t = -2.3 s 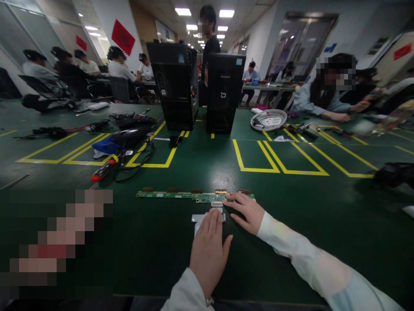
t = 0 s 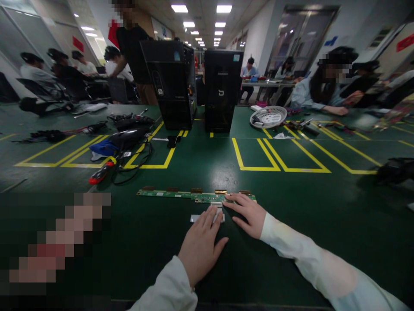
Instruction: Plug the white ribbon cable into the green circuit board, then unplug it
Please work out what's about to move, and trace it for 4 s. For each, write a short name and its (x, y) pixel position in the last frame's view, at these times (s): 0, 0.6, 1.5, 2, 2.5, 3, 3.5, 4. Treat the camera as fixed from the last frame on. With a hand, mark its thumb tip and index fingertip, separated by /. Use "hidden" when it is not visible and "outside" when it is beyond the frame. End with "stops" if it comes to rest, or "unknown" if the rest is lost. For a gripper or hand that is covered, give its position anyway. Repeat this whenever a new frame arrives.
long green circuit board: (197, 196) (197, 197) (197, 209) stops
white ribbon cable: (196, 219) (195, 217) (196, 237) (197, 243) stops
left hand: (225, 237)/(223, 214) (222, 235)/(223, 214) (228, 260)/(227, 229) (230, 264)/(227, 233) stops
right hand: (235, 217)/(223, 204) (236, 218)/(223, 204) (242, 232)/(228, 218) (245, 235)/(229, 221) (245, 236)/(229, 220) (243, 235)/(229, 220) (243, 238)/(229, 221) (245, 239)/(229, 221)

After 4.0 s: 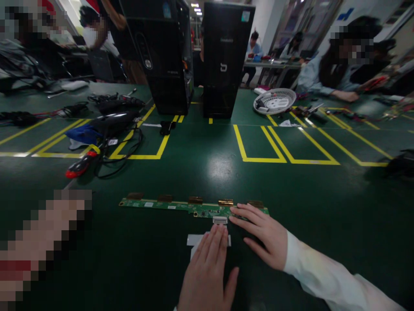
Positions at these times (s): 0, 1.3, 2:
left hand: (233, 266)/(228, 232) (234, 265)/(228, 231) (240, 259)/(229, 229)

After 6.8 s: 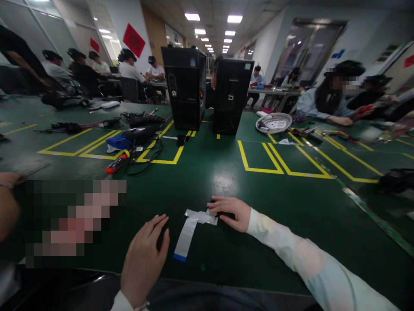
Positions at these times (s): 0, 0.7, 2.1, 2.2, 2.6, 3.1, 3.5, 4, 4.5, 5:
long green circuit board: (354, 198) (345, 191) (313, 189) (309, 188) (281, 186) (240, 190) (223, 194) (218, 195) (210, 195) (207, 194)
right hand: (222, 217)/(210, 213) (337, 191)/(351, 194) (309, 198)/(308, 190) (307, 199)/(305, 190) (287, 202)/(280, 190) (247, 210)/(242, 196) (229, 219)/(226, 201) (219, 220)/(217, 201) (207, 221)/(207, 200) (244, 206)/(233, 200)

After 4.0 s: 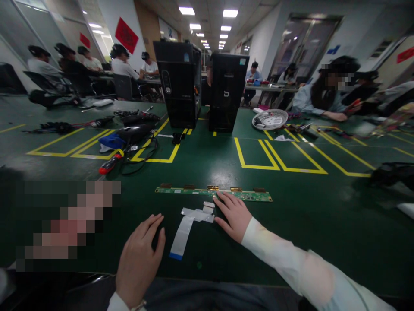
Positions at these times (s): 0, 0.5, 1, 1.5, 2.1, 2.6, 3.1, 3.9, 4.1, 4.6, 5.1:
long green circuit board: (213, 193) (204, 193) (202, 192) (205, 193) (204, 191) stops
white ribbon cable: (188, 221) (188, 221) (188, 221) (199, 217) (214, 215) (199, 213) (221, 213) (224, 211) stops
left hand: (163, 231)/(162, 217) (163, 231)/(163, 217) (163, 231)/(162, 217) (194, 220)/(202, 208) (211, 226)/(221, 215) (231, 228)/(227, 209) (218, 226)/(226, 216) (228, 231)/(230, 212) (227, 230)/(229, 212) (227, 226)/(233, 212) (224, 226)/(232, 212)
right hand: (216, 218)/(214, 199) (204, 219)/(204, 198) (240, 202)/(230, 197) (241, 208)/(230, 199) stops

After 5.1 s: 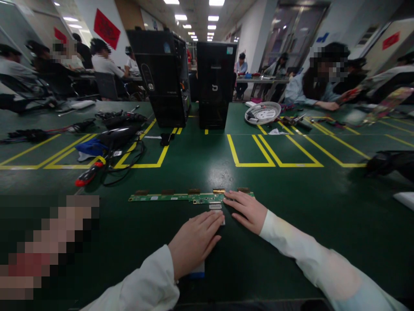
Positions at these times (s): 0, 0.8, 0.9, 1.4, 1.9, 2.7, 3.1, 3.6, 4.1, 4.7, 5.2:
white ribbon cable: (219, 215) (195, 220) (194, 220) (193, 220) (218, 219) stops

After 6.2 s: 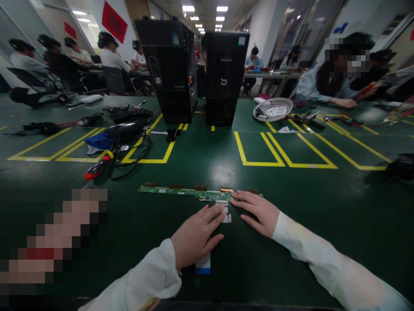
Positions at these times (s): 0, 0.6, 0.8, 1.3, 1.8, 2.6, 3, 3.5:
left hand: (221, 236)/(228, 216) (218, 234)/(228, 215) (220, 235)/(227, 215) (225, 242)/(228, 214) (226, 244)/(228, 214) (228, 248)/(229, 212) (233, 252)/(228, 213) (230, 245)/(229, 213)
right hand: (242, 215)/(231, 202) (246, 216)/(232, 202) (245, 215)/(232, 201) (242, 212)/(231, 201) (240, 208)/(224, 199) (241, 208)/(224, 197) (240, 207)/(224, 196) (241, 205)/(226, 195)

